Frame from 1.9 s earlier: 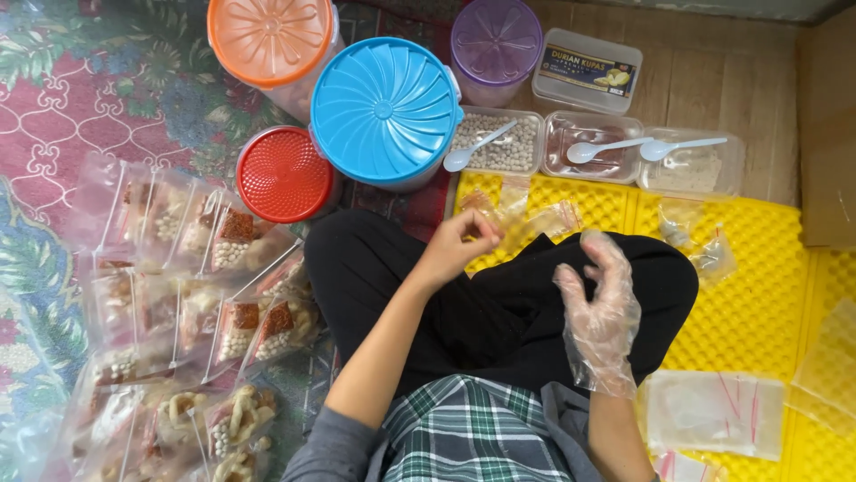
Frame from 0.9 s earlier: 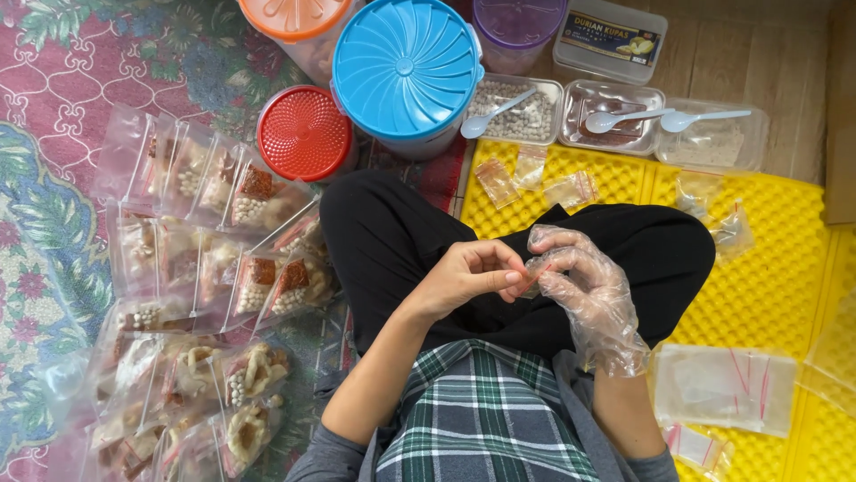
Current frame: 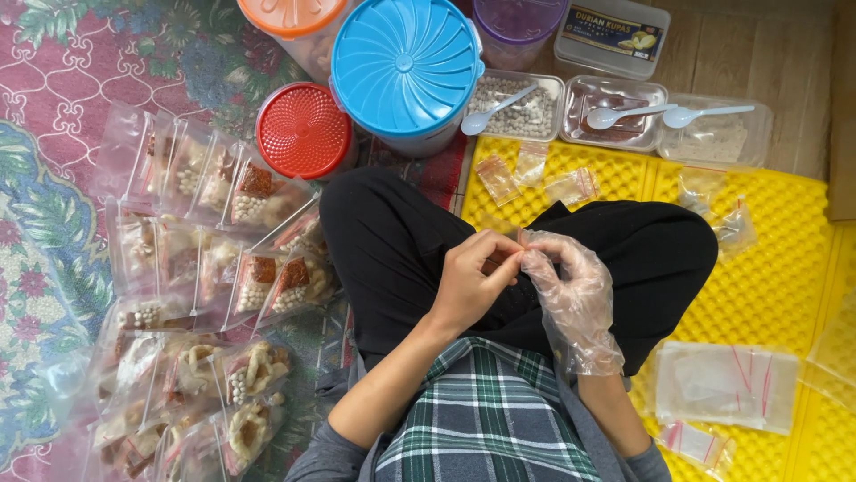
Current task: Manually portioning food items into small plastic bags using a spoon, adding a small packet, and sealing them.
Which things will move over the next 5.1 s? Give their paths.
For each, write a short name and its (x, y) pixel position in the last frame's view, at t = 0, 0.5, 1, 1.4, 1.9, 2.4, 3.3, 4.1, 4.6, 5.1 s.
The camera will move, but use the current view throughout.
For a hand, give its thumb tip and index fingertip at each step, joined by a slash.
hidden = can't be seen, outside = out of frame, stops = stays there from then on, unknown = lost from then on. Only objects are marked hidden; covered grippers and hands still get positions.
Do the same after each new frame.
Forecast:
small clear zip bag: (520, 248) (520, 249) (531, 256) (533, 245) (538, 239) (550, 209) (526, 113) (526, 113) (524, 109) (520, 108)
pale blue plastic spoon: (629, 112) (629, 112) (629, 112) (629, 112) (629, 112) (629, 112) (629, 112) (618, 153) (629, 162) (644, 67)
clear rectangular plastic lid: (614, 112) (614, 112) (614, 112) (614, 112) (614, 112) (614, 112) (614, 112) (608, 121) (624, 120) (618, 24)
left hand: (523, 255)/(524, 253) (519, 257)/(511, 265) (534, 285)/(537, 231) (544, 262)/(546, 222) (546, 258)/(548, 218) (553, 232)/(556, 190) (543, 126)/(538, 98) (542, 125)/(536, 99) (541, 120)/(533, 93) (536, 118)/(528, 96)
right hand: (517, 251)/(523, 249) (528, 247)/(528, 257) (531, 257)/(543, 256) (535, 241)/(531, 241) (539, 236)/(544, 247) (548, 208)/(550, 217) (713, 129)/(716, 137) (632, 152)/(628, 154) (631, 163)/(637, 164) (609, 68)/(622, 74)

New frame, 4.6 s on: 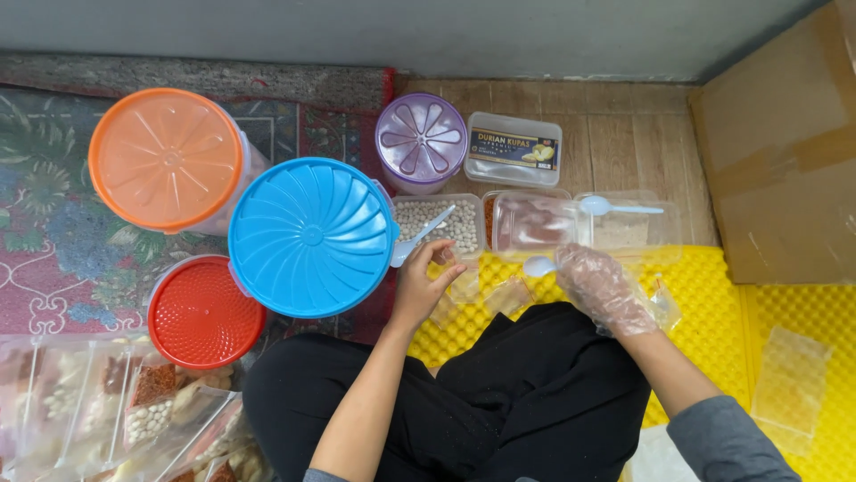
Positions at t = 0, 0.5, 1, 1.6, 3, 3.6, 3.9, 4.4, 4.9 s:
small clear zip bag: (447, 258) (442, 253) (449, 255) (447, 257) (503, 225) (522, 220) (519, 215) (505, 218) (516, 222)
pale blue plastic spoon: (555, 264) (548, 183) (535, 214) (547, 236) (569, 216) (571, 221) (582, 214) (558, 219) (571, 215)
clear rectangular plastic lid: (542, 222) (517, 144) stops
left hand: (466, 268)/(452, 241) (461, 263)/(448, 240) (466, 270)/(455, 240) (466, 271)/(453, 240) (515, 238)/(507, 210) (534, 231)/(521, 201) (531, 227)/(515, 197) (521, 232)/(505, 202) (528, 236)/(515, 206)
right hand: (558, 265)/(562, 265) (518, 188)/(531, 190) (538, 223)/(534, 223) (533, 239)/(531, 213) (613, 211)/(594, 211) (586, 223)/(572, 218) (619, 212)/(597, 211) (584, 206)/(572, 208) (595, 199)/(586, 207)

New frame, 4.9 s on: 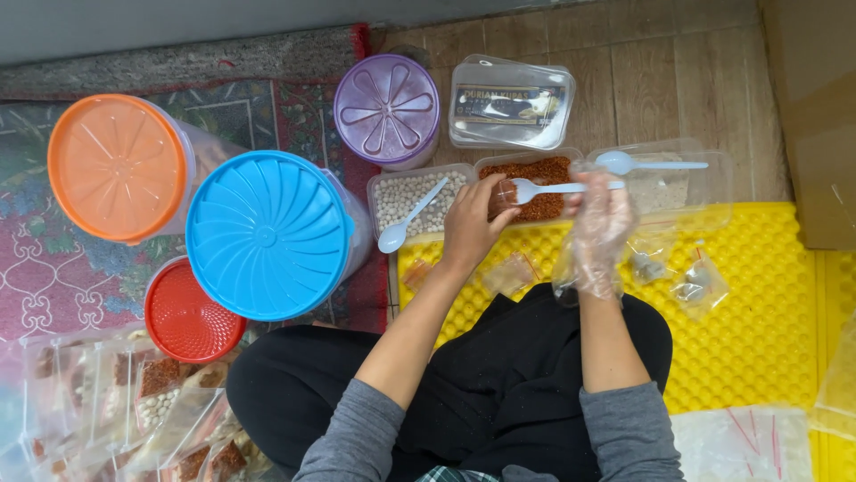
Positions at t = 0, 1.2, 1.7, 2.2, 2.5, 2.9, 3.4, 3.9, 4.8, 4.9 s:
small clear zip bag: (504, 195) (494, 198) (503, 194) (505, 190) (509, 190) (514, 189) (513, 186) (509, 177) (479, 183) (474, 184)
pale blue plastic spoon: (562, 187) (587, 185) (537, 204) (582, 183) (574, 185) (572, 185) (573, 184) (599, 184) (540, 190) (533, 191)
left hand: (519, 211)/(503, 176) (511, 215)/(498, 178) (522, 205)/(507, 169) (525, 204)/(504, 173) (524, 207)/(508, 170) (505, 201)/(508, 187) (532, 206)/(513, 158) (512, 191)/(503, 164) (501, 194)/(470, 163) (497, 198)/(469, 171)
right hand: (591, 166)/(582, 176) (635, 174)/(611, 176) (553, 203)/(543, 199) (612, 170)/(601, 175) (599, 172)/(589, 175) (596, 171)/(585, 175) (597, 170)/(585, 174) (648, 174)/(631, 177) (554, 174)/(546, 180) (549, 177)/(541, 180)

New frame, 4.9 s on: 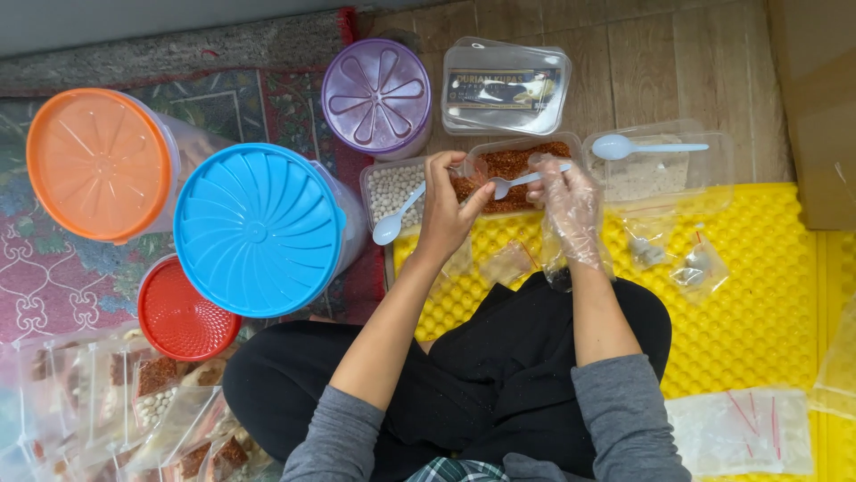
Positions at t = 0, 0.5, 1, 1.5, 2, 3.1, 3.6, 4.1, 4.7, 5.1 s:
small clear zip bag: (468, 171) (483, 177) (503, 175) (479, 167) (476, 171) (481, 166) (465, 163) (499, 174) (487, 167) (481, 164)
pale blue plastic spoon: (528, 177) (590, 167) (561, 173) (573, 165) (546, 176) (566, 167) (544, 176) (587, 166) (579, 163) (529, 178)
left hand: (491, 185)/(463, 157) (504, 190)/(480, 160) (525, 194)/(503, 157) (503, 176)/(475, 152) (499, 184)/(471, 150) (500, 177)/(478, 147) (484, 167)/(463, 135) (513, 194)/(497, 154) (506, 179)/(484, 143) (500, 175)/(479, 136)
right hand: (545, 162)/(537, 165) (643, 157)/(622, 159) (597, 157)/(581, 163) (606, 153)/(595, 157) (580, 160)/(562, 164) (597, 153)/(588, 154) (573, 159)/(558, 162) (631, 156)/(618, 158) (619, 155)/(608, 154) (549, 159)/(539, 165)

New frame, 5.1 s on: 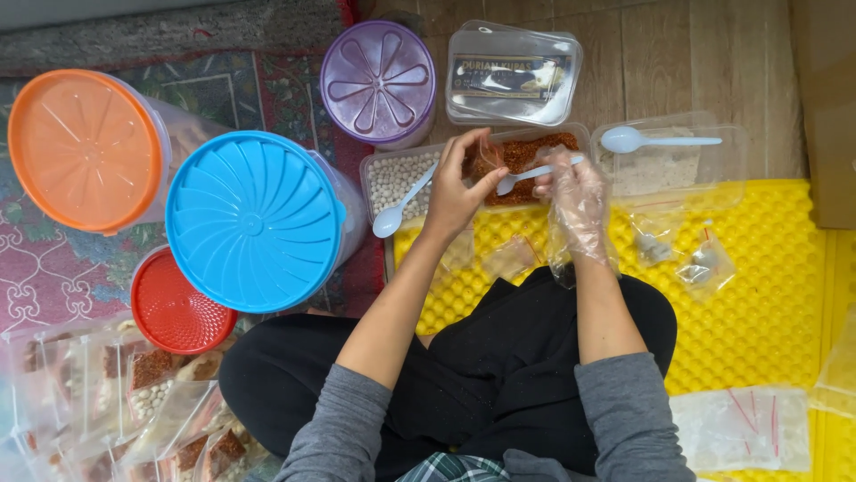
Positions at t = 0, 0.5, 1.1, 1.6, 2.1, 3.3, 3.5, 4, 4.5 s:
small clear zip bag: (487, 157) (496, 164) (512, 164) (489, 166) (451, 249) (444, 248) stops
pale blue plastic spoon: (536, 171) (600, 159) (552, 182) (627, 151) (512, 82) (558, 130) (558, 185) (529, 186) (529, 186)
clear rectangular plastic lid: (514, 72) (514, 72) (514, 72) (514, 72) (510, 74) (567, 121) (564, 168) (537, 170) (537, 170)
left hand: (506, 169)/(485, 128) (511, 181)/(496, 145) (523, 180)/(505, 141) (508, 178)/(489, 143) (476, 272)/(460, 227) (467, 263)/(454, 223) stops
right hand: (558, 153)/(547, 159) (656, 148)/(634, 151) (587, 189)/(571, 181) (688, 156)/(667, 153) (557, 70)/(552, 62) (637, 100)/(633, 93) (628, 140)/(626, 133) (590, 141)/(598, 133) (489, 238)/(492, 217)

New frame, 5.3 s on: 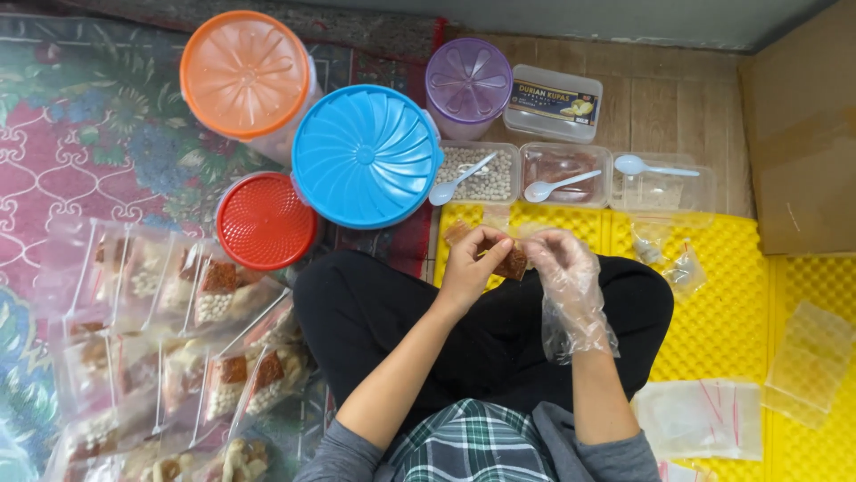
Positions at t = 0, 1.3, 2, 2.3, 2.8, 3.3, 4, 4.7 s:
small clear zip bag: (511, 258) (503, 329) (504, 326) (374, 233) (340, 195) (351, 197) stops
left hand: (507, 240)/(508, 241) (500, 312)/(499, 311) (503, 308)/(501, 308) (354, 216)/(353, 218) (355, 227)/(344, 216) (572, 380)/(570, 361) (581, 377)/(576, 380) (611, 419)/(605, 421)
right hand: (525, 244)/(531, 237) (501, 315)/(509, 308) (504, 317)/(514, 314) (533, 306)/(539, 276) (572, 291)/(567, 260) (599, 274)/(620, 257) (630, 282)/(567, 305) (594, 266)/(599, 267)

